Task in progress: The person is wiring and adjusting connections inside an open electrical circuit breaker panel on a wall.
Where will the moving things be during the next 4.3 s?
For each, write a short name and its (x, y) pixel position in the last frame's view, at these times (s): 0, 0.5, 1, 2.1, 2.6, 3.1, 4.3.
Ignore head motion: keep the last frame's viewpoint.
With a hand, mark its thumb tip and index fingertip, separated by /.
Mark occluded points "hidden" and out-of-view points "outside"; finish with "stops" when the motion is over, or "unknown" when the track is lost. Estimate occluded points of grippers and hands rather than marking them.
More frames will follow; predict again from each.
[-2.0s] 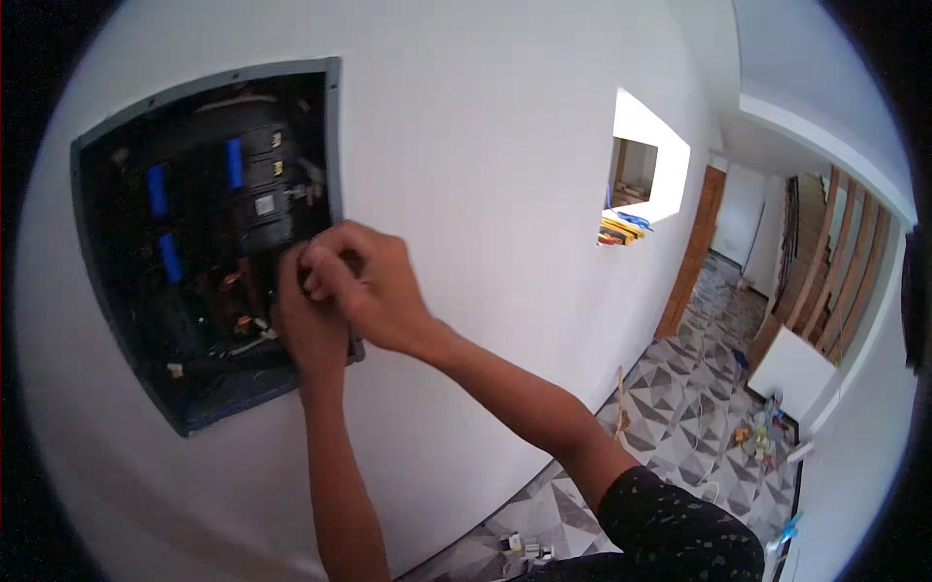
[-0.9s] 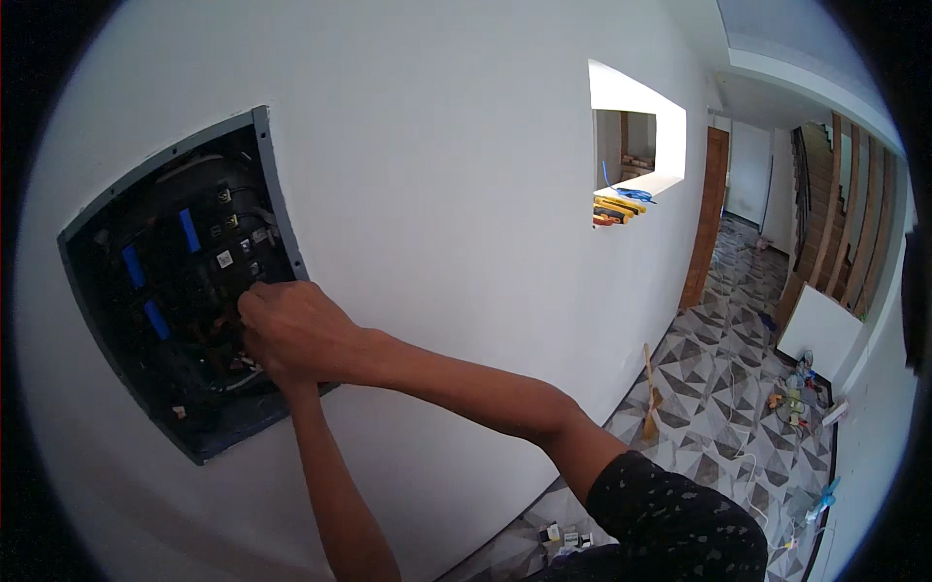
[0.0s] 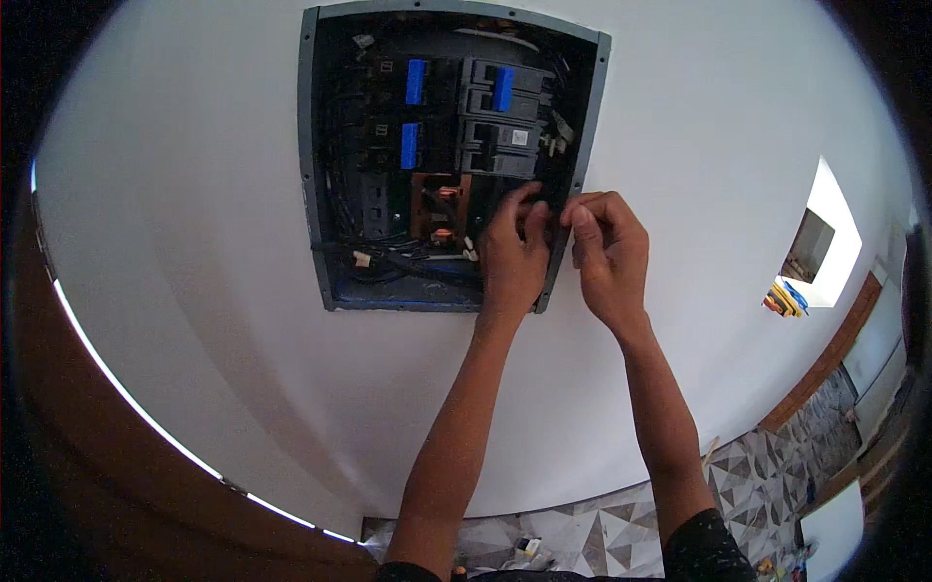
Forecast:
black cable tie: hidden hidden hidden (557, 237) (585, 239) (592, 234) (551, 251)
left hand: (541, 205)/(535, 193) (541, 199)/(530, 197) (545, 208)/(532, 194) (537, 216)/(536, 197) (543, 214)/(550, 195) (550, 215)/(553, 188) (537, 223)/(532, 193)
right hand: (576, 210)/(573, 220) (548, 217)/(547, 224) (544, 201)/(543, 205) (585, 145)/(585, 123) (583, 146)/(581, 125) (612, 172)/(592, 142) (597, 136)/(598, 119)

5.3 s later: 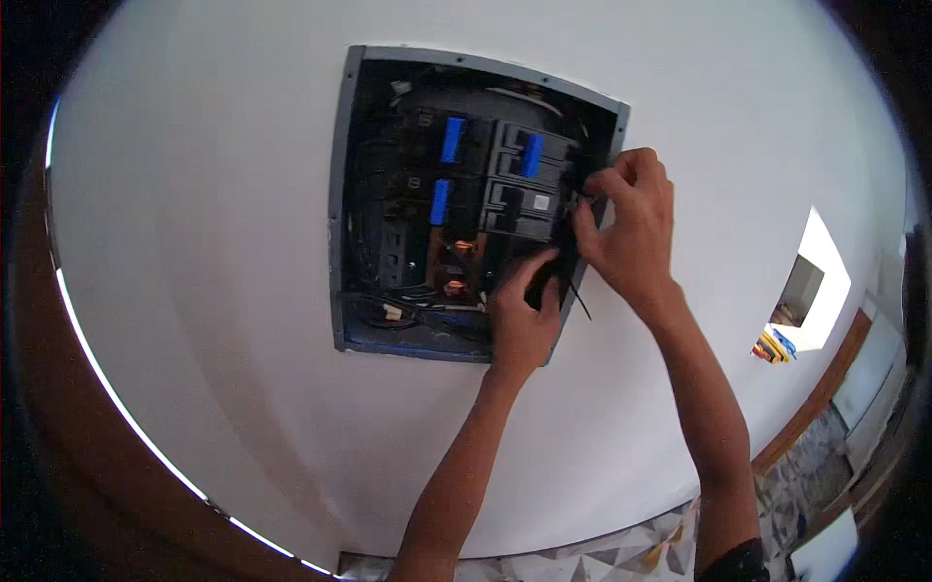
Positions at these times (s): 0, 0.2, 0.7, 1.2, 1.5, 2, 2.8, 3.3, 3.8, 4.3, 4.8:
black cable tie: (580, 300) (592, 298) (601, 295) (601, 294) stops
left hand: (555, 283)/(554, 253) (558, 280)/(557, 248) (558, 277)/(562, 253) (556, 277)/(559, 257) (559, 280)/(561, 255) (554, 279)/(563, 255) (557, 302)/(568, 254) (561, 305)/(568, 256) (561, 306)/(569, 257) (567, 310)/(572, 259) (565, 302)/(571, 252)
right hand: (597, 204)/(599, 187) (609, 220)/(602, 201) (624, 205)/(605, 203) (607, 190)/(606, 185) (613, 203)/(605, 190) (609, 232)/(605, 200) (612, 232)/(608, 198) (609, 229)/(606, 196) (610, 228)/(605, 197) (613, 236)/(610, 201) (622, 217)/(613, 182)

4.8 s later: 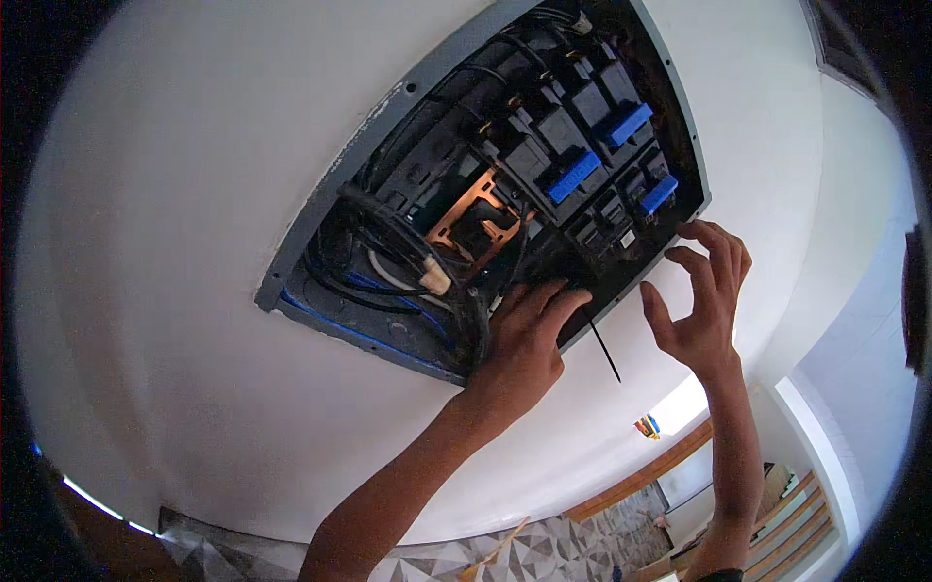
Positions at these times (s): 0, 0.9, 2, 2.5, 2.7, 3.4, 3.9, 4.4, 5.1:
yellow-handled cutting pliers: hidden (656, 421) (656, 421) (656, 421) (656, 421) (656, 421) (656, 421) (656, 421) (686, 426)
black cable tie: (603, 346) (528, 337) hidden hidden (526, 327) hidden hidden hidden hidden
left hand: (543, 335)/(585, 290) (519, 305)/(548, 257) (513, 299)/(510, 260) (508, 306)/(525, 268) (524, 302)/(542, 259) (489, 267)/(493, 223) (414, 229)/(406, 178) (383, 207)/(362, 167) (466, 267)/(452, 216)
right hand: (649, 282)/(669, 251) (610, 368)/(627, 364) (570, 316)/(570, 269) (584, 302)/(583, 289) (611, 316)/(597, 273) outside/(786, 579) (751, 566)/(769, 559) (695, 550)/(704, 548) (620, 411)/(628, 409)

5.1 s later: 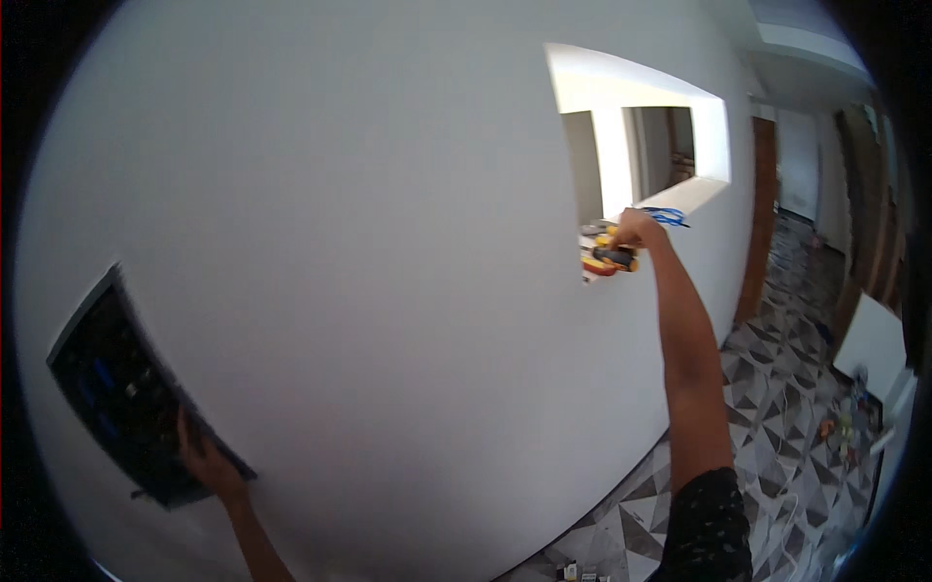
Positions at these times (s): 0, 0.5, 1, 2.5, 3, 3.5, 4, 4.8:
yellow-handled cutting pliers: (639, 235) (634, 234) (611, 463) (350, 500) (346, 487) (284, 409) (249, 370) (342, 489)
black cable tie: hidden hidden hidden hidden hidden hidden (217, 394) (201, 408)
left hand: (196, 421)/(183, 400) (216, 407)/(202, 399) (218, 399)/(206, 388) (210, 390)/(212, 386) (209, 392)/(207, 387) (223, 389)/(215, 380) (229, 388)/(222, 377) (207, 398)/(216, 391)
right hand: (612, 252)/(625, 237) (505, 259)/(510, 214) (579, 509)/(584, 503) (355, 571)/(338, 554) (349, 558)/(332, 540) (227, 457)/(241, 444) (211, 413)/(221, 413) (320, 555)/(326, 533)

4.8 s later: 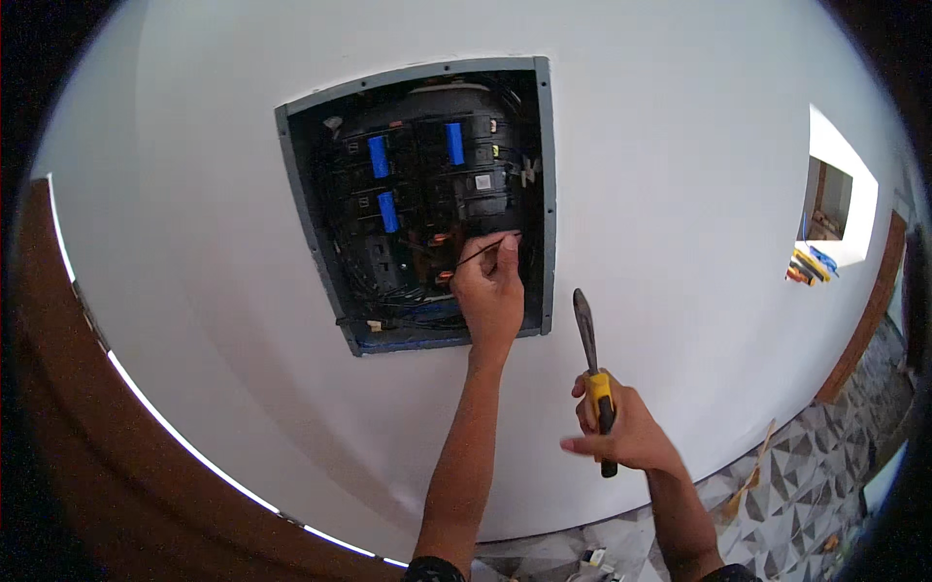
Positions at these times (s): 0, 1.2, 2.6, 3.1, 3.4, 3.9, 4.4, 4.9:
yellow-handled cutting pliers: (594, 372) (551, 329) (544, 334) (682, 477) (770, 436) (808, 248) (793, 261) (803, 252)
black cable tie: (485, 249) (483, 260) (462, 280) (651, 473) hidden hidden hidden hidden
left hand: (513, 238)/(510, 237) (513, 248)/(509, 245) (493, 267)/(488, 262) (581, 515)/(585, 477) (545, 541)/(545, 511) (514, 557)/(509, 543) (517, 563)/(501, 549) (507, 416)/(482, 392)
right hand: (570, 434)/(582, 411) (542, 375)/(527, 359) (539, 393)/(535, 391) (679, 497)/(690, 488) (759, 462)/(779, 440) (817, 271)/(818, 266) (792, 260)/(798, 258) (805, 234)/(812, 238)

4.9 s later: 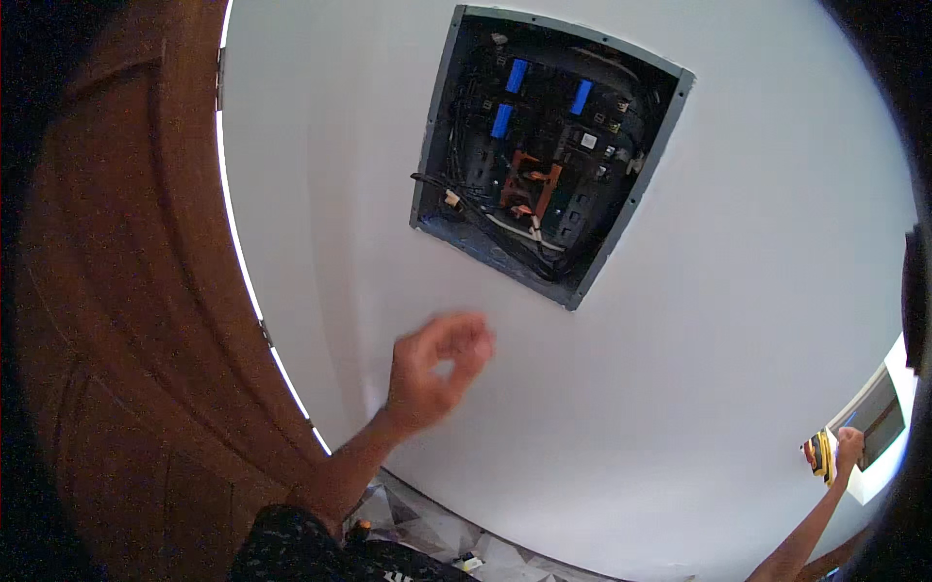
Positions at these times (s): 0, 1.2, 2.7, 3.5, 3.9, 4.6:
thick black cable: (488, 221) (585, 267) (632, 298) (632, 305) stops
bunch of black wires with tape label: (453, 199) (490, 225) (542, 235) (537, 238) (538, 243) (541, 250)
left hand: (493, 353)/(490, 321) (521, 261)/(531, 226) (555, 271)/(568, 250) (562, 280)/(574, 250) (562, 283)/(568, 259) (561, 281)/(565, 259)
right hand: (840, 434)/(843, 443) (591, 281)/(596, 273) (623, 310)/(623, 298) (620, 305)/(616, 300) stops

